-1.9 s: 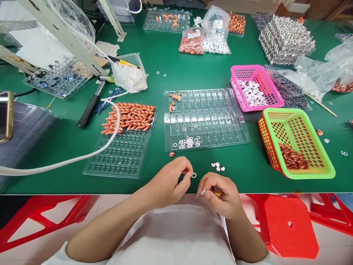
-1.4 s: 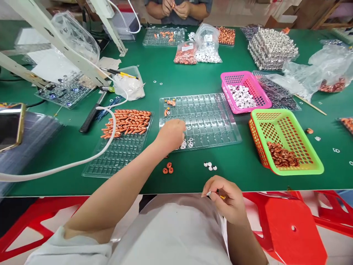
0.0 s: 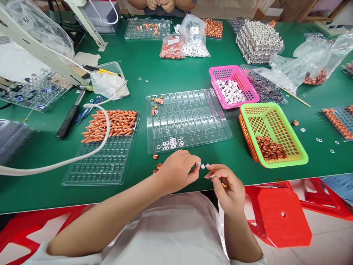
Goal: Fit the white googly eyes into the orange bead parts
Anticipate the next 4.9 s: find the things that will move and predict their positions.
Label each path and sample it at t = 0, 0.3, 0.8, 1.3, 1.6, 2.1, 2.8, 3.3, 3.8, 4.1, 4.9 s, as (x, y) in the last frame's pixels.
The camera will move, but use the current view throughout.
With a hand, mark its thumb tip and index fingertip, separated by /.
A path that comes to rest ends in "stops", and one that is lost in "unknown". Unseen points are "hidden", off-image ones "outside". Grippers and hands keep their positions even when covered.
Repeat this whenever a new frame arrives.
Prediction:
orange bead part with yellow tip: (218, 181) (200, 183) (182, 175) (178, 176) (179, 177) (179, 177) (181, 177) (178, 179) (178, 175) (179, 175) (175, 175)
white googly eye: (197, 164) (189, 170) (178, 173) (174, 176) (175, 177) (175, 177) (176, 173) (176, 173) (176, 172) (176, 173) (174, 173)
left hand: (196, 165)/(199, 165) (187, 173)/(194, 171) (175, 176)/(181, 173) (172, 177)/(178, 175) (172, 177)/(179, 175) (173, 180)/(179, 176) (176, 175)/(178, 174) (172, 175)/(174, 178) (177, 174)/(178, 172) (176, 175)/(179, 174) (174, 174)/(175, 174)
right hand: (215, 178)/(213, 181) (198, 182)/(195, 184) (184, 175)/(183, 180) (179, 176)/(179, 182) (180, 176)/(180, 182) (181, 177)/(182, 182) (181, 180)/(178, 179) (177, 183)/(174, 180) (182, 176)/(178, 176) (181, 174)/(177, 176) (178, 175)/(175, 177)

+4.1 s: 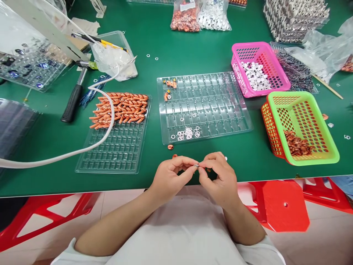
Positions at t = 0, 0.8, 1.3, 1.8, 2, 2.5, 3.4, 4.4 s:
left hand: (197, 168)/(200, 167) (196, 167)/(196, 167) (195, 164)/(194, 167) (198, 165)/(201, 165) (198, 166)/(203, 167) (199, 168)/(198, 169) (198, 171)/(200, 171) (173, 164)/(177, 161)
right hand: (202, 168)/(198, 169) (200, 168)/(197, 171) (210, 171)/(203, 162) (206, 171)/(204, 166) (208, 170)/(205, 166) (204, 172)/(201, 168) (205, 173)/(202, 171) (203, 175)/(199, 175)

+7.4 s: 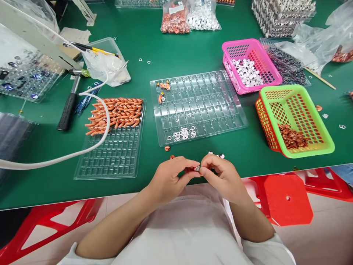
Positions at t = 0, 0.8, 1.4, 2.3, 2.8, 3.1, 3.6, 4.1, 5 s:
orange bead part with yellow tip: (201, 170) (200, 168) (200, 168) (199, 170) (196, 176) (194, 172) (193, 171) (194, 170) (189, 172)
left hand: (196, 171)/(201, 168) (196, 169)/(197, 166) (196, 169)/(197, 164) (194, 170)/(200, 168) (192, 174)/(199, 173) (192, 172)/(197, 169) (194, 167)/(195, 165) (193, 168)/(194, 167) (188, 171)/(189, 169)
right hand: (202, 168)/(203, 174) (200, 169)/(199, 173) (200, 165)/(200, 172) (198, 167)/(199, 173) (194, 171)/(197, 174) (194, 167)/(197, 171) (199, 171)/(198, 168) (201, 168)/(197, 167) (196, 170)/(192, 170)

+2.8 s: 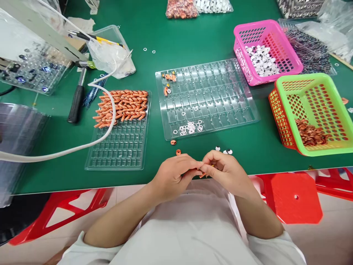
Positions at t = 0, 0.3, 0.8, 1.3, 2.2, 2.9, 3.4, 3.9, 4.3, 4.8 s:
orange bead part with yellow tip: (203, 172) (201, 167) (200, 166) (201, 165) (196, 167) (201, 169) (202, 174) (199, 178) (203, 174) (204, 170)
left hand: (199, 169)/(207, 168) (199, 167)/(204, 164) (201, 162)/(202, 160) (200, 163)/(201, 162) (195, 166)/(196, 164) (200, 167)/(206, 161) (201, 172)/(207, 166) (199, 174)/(204, 172) (202, 173)/(209, 172) (202, 169)/(204, 168)
right hand: (201, 166)/(203, 169) (201, 162)/(204, 167) (206, 166)/(205, 163) (208, 163)/(204, 163) (203, 165)/(198, 165) (208, 165)/(204, 167) (206, 171)/(203, 176) (204, 174)/(201, 178) (205, 169)/(201, 175) (207, 170)/(203, 166)

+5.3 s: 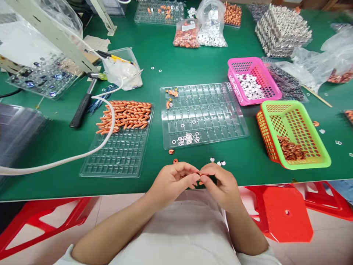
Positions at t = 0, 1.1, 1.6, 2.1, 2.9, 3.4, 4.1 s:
orange bead part with yellow tip: (200, 178) (201, 176) (196, 173) (188, 170) (177, 172) (175, 189) (171, 185)
handful of orange caps: hidden (280, 145) (278, 145) (282, 145) (233, 150) (196, 154) (166, 159)
left hand: (199, 176)/(199, 176) (200, 175)/(198, 174) (195, 171)/(194, 171) (187, 168)/(187, 168) (174, 171)/(175, 170) (170, 186)/(174, 186) (165, 182)/(172, 185)
right hand: (202, 177)/(199, 178) (275, 151)/(276, 135) (276, 150)/(272, 145) (277, 147)/(272, 144) unknown

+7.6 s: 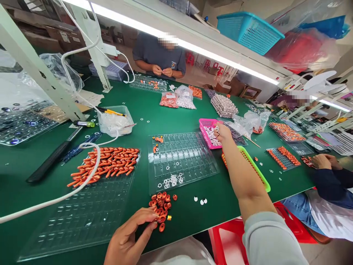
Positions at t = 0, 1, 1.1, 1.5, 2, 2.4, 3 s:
orange bead part with yellow tip: (162, 219) (169, 215) (172, 214) (182, 209) (189, 204) (191, 202) (192, 205)
handful of white googly eyes: (216, 132) (197, 197) (196, 196) (201, 198) (204, 196) stops
left hand: (153, 226)/(156, 221) (161, 221)/(165, 216) (164, 218)/(168, 215) (175, 212)/(179, 210) (184, 206)/(185, 205) (186, 205)/(185, 201) (189, 205)/(188, 205)
right hand: (215, 120)/(214, 120) (196, 192)/(193, 192) (196, 194)/(193, 191) (200, 195)/(196, 191) (205, 191)/(200, 183) (209, 188)/(203, 180) (216, 178)/(212, 173)

